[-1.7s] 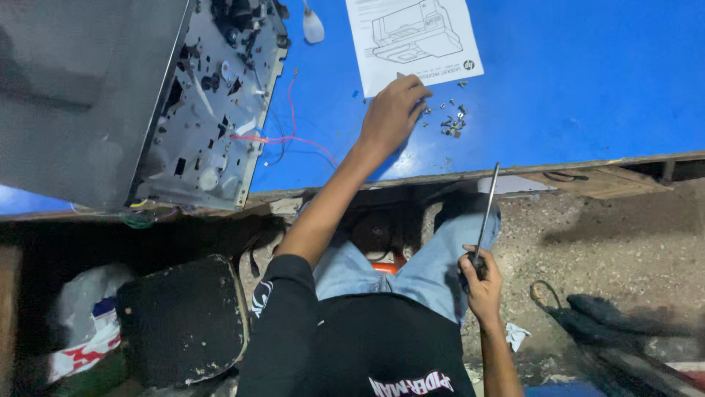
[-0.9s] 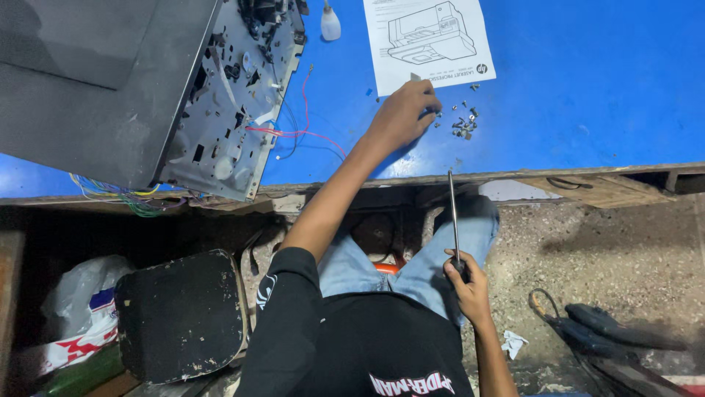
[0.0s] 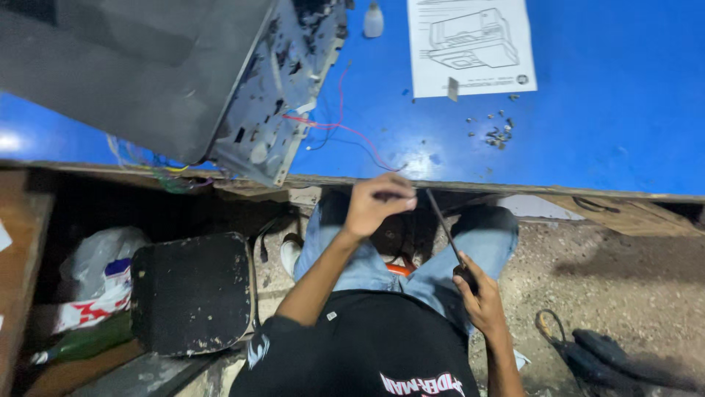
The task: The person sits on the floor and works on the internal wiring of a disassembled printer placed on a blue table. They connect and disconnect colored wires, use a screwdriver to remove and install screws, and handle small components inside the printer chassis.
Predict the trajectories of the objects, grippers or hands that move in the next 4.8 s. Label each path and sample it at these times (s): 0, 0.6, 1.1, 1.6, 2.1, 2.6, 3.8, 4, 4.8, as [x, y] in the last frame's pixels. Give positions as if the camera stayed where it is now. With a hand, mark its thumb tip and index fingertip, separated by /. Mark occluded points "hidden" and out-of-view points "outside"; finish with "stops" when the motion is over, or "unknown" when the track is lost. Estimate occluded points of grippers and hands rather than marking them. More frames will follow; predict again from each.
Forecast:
long screwdriver with dark handle: [451, 243] [394, 253] [387, 255] [385, 257] [385, 256] [390, 247] [371, 221] [356, 209] [341, 194]
small metal screw: hidden [346, 222] [333, 227] [336, 228] [345, 221] [347, 202] [310, 177] [290, 168] [274, 162]
left hand: [413, 204]/[413, 197] [336, 214]/[342, 215] [328, 220]/[333, 222] [332, 221]/[335, 222] [343, 215]/[349, 219] [269, 198]/[266, 192] [238, 184]/[250, 171] [238, 183]/[253, 171] [243, 182]/[257, 171]
right hand: [455, 277]/[462, 252] [411, 283]/[408, 258] [405, 286]/[400, 261] [404, 288]/[399, 263] [403, 288]/[399, 263] [409, 280]/[406, 257] [395, 253]/[389, 225] [383, 240]/[375, 212] [372, 225]/[359, 194]

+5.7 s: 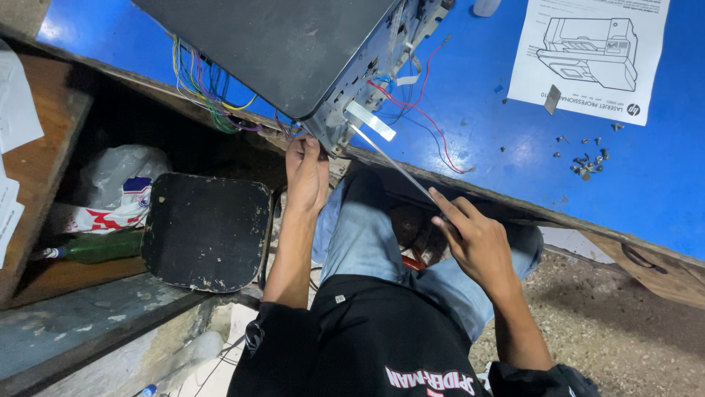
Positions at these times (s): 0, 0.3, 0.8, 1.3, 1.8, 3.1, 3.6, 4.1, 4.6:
long screwdriver with dark handle: [412, 180] [411, 180] [410, 181] [411, 179] [420, 174] [446, 202] [438, 206] [442, 189] [434, 197]
left hand: [309, 139]/[324, 131] [310, 140]/[324, 126] [308, 138]/[321, 129] [310, 138]/[319, 135] [314, 137]/[322, 138] [399, 159]/[405, 155] [399, 173]/[414, 160] [391, 168]/[411, 153] [403, 165]/[412, 163]
right hand: [434, 221]/[432, 186] [432, 221]/[431, 186] [433, 222]/[431, 186] [433, 220]/[431, 186] [471, 210]/[443, 179] [487, 272]/[499, 217] [503, 231]/[482, 225] [509, 226]/[502, 238] [495, 238]/[492, 216]

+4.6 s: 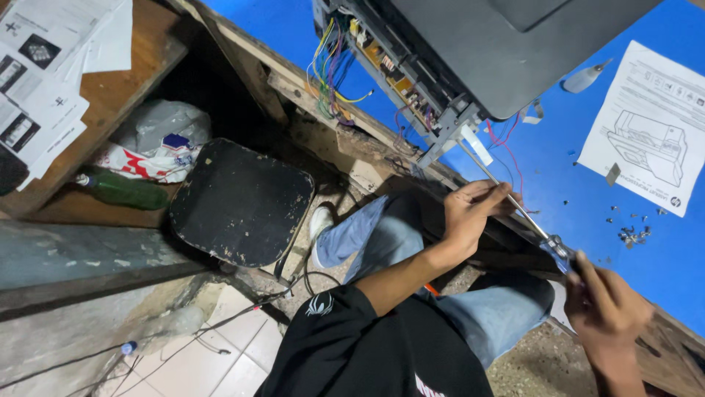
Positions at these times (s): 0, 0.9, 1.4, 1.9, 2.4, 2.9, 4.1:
long screwdriver with dark handle: [528, 221] [518, 227] [522, 225] [530, 224] [537, 224] [529, 221] [548, 244]
left hand: [505, 186]/[509, 186] [500, 195]/[505, 196] [505, 195]/[513, 197] [511, 195]/[517, 197] [518, 196]/[524, 195] [512, 193]/[521, 193] [458, 187]/[457, 178]
right hand: [581, 270]/[586, 250] [541, 280]/[561, 249] [553, 273]/[569, 248] [584, 264]/[580, 244] [578, 265]/[577, 247] [578, 262]/[579, 242] [575, 284]/[594, 255]

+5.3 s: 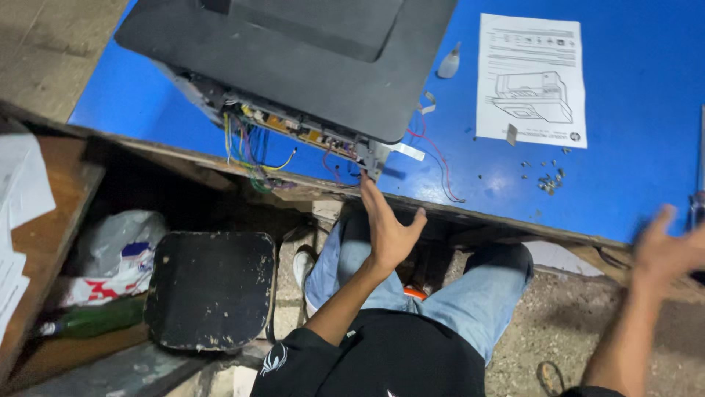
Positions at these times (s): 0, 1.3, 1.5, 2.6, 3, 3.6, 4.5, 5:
dark grey disassembled printer: [292, 66] [349, 19] [346, 20] [333, 43] stops
thin red and black wire pair: [329, 165] [329, 165] [329, 165] [391, 132] [384, 142] [381, 155] stops
left hand: [421, 210]/[366, 175] [391, 194]/[386, 186] [409, 183]/[402, 174] [383, 123]/[384, 129] [383, 122]/[386, 128] [358, 142]/[356, 134] [366, 148]/[372, 151] [383, 156]/[386, 148]
right hand: [667, 213]/[695, 205] [444, 182]/[455, 172] [454, 174]/[468, 160] [389, 168]/[403, 129] [387, 163]/[400, 143] [402, 170]/[414, 157] [399, 172]/[405, 161] [395, 171]/[401, 165]

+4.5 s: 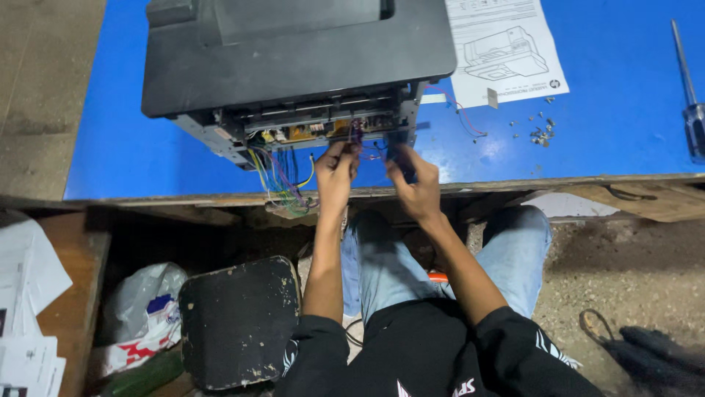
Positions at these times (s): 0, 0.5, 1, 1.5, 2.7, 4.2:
thin red and black wire pair: [369, 152] [389, 151] [379, 148] [380, 152] [372, 144] [370, 143]
left hand: [352, 148]/[358, 150] [370, 152]/[371, 143] [364, 133]/[361, 124] [352, 138]/[348, 131] [372, 143]/[365, 129] [367, 139]/[363, 129]
right hand: [389, 162]/[392, 151] [385, 163]/[390, 155] [381, 162]/[386, 144] [383, 158]/[386, 147] [376, 164]/[385, 146] [380, 157]/[381, 142]

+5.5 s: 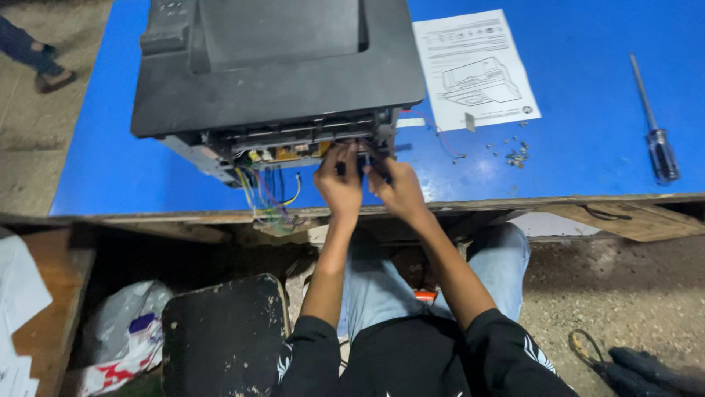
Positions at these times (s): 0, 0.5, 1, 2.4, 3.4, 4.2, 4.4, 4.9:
thin red and black wire pair: [365, 157] [365, 151] [364, 152] [364, 154] [367, 151] [365, 165] [352, 168] [347, 183]
left hand: [352, 146]/[349, 147] [358, 148]/[354, 150] [354, 143]/[353, 145] [356, 161]/[354, 141] [360, 168]/[359, 143] [358, 170]/[350, 155] [348, 165]/[345, 159] [324, 167]/[319, 162]
right hand: [366, 168]/[369, 172] [369, 172]/[366, 148] [369, 176]/[364, 138] [371, 182]/[369, 144] [370, 189]/[370, 142] [368, 202]/[369, 158] [365, 203]/[363, 169] [363, 196]/[386, 157]

